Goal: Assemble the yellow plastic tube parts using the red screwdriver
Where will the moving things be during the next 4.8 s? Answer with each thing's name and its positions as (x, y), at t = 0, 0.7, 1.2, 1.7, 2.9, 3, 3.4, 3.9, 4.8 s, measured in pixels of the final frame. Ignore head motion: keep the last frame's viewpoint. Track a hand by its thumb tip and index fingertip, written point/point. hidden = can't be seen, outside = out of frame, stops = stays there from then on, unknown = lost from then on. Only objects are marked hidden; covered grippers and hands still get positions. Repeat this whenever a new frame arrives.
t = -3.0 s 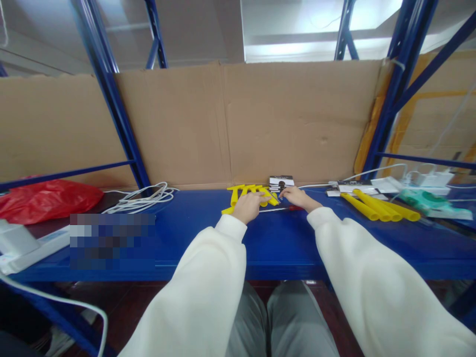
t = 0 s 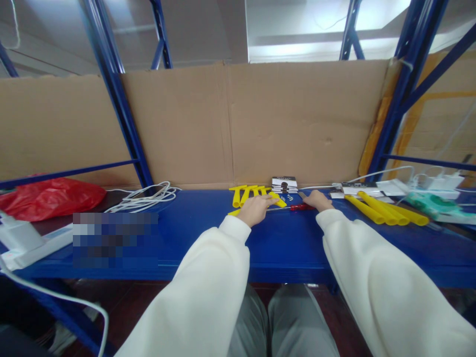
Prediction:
yellow T-shaped scraper handle: (258, 204) (258, 204) (258, 204) (258, 205) (260, 202) (260, 201) (250, 200) stops
small yellow clamp plate: hidden hidden hidden hidden (280, 194) (280, 192) (284, 181) (277, 198) (273, 198)
left hand: (265, 206)/(278, 200) (265, 206)/(279, 200) (266, 205)/(276, 200) (265, 204)/(274, 199) (266, 203)/(277, 193) (265, 203)/(277, 192) (256, 196)/(264, 184) stops
right hand: (299, 193)/(308, 197) (299, 192)/(308, 196) (295, 193)/(294, 188) (276, 201)/(264, 198) (283, 194)/(273, 190) (283, 192)/(274, 189) (285, 189)/(285, 184) (283, 201)/(281, 195) (280, 201)/(274, 200)

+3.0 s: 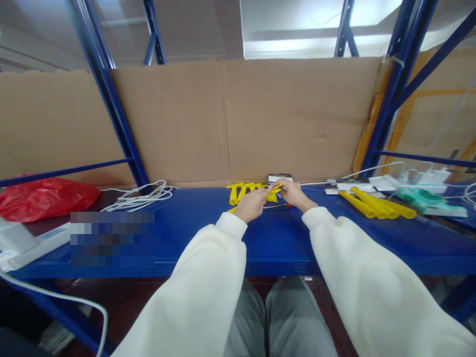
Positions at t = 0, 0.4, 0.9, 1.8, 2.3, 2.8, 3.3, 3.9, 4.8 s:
yellow T-shaped scraper handle: (257, 198) (246, 197) (246, 196) (247, 198) (247, 201) (255, 196) (276, 187) (226, 191) (227, 192)
small yellow clamp plate: (276, 188) (280, 178) (273, 195) stops
left hand: (262, 200)/(273, 189) (253, 193)/(260, 182) (251, 194)/(259, 181) (253, 194)/(261, 183) (255, 200)/(265, 192) (257, 199)/(264, 187) (262, 199)/(266, 185) (225, 192)/(225, 188) (228, 196)/(230, 191)
right hand: (279, 189)/(270, 186) (281, 186)/(281, 181) (279, 197)/(278, 192) (276, 198)/(270, 197) (275, 189)/(270, 187) (275, 186)/(270, 180) (297, 176)/(296, 174) (289, 181)/(287, 178) (295, 181)/(290, 178)

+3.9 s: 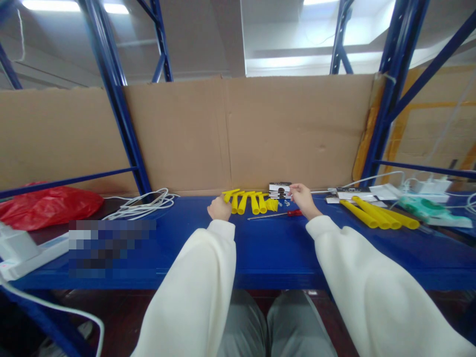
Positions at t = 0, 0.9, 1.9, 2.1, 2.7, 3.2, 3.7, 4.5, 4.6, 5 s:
yellow T-shaped scraper handle: (370, 212) (370, 212) (371, 211) (371, 211) (317, 176) (270, 194) (264, 195) (259, 195) (256, 195) (252, 193)
scraper blade in black-and-white sleeve: hidden hidden hidden hidden (296, 162) (254, 187) (254, 186) (250, 188) (245, 187) (252, 190)
left hand: (226, 201)/(227, 197) (229, 205)/(231, 199) (235, 203)/(237, 195) (234, 202)/(237, 195) (236, 196)/(231, 181) (252, 195)/(252, 195) (248, 186)/(254, 189) (247, 186)/(253, 186) unknown

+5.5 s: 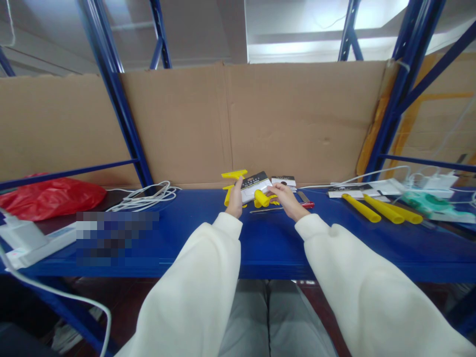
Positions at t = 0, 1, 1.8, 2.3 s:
yellow T-shaped scraper handle: (251, 189) (237, 187) stops
scraper blade in black-and-white sleeve: (255, 186) (255, 188) (254, 189) (280, 186)
left hand: (242, 173)/(248, 177) (226, 171)/(242, 174) (231, 175)/(240, 178) (230, 177)/(236, 182)
right hand: (264, 186)/(269, 190) (267, 180)/(269, 185) (264, 184)/(265, 187) (288, 181)/(293, 180)

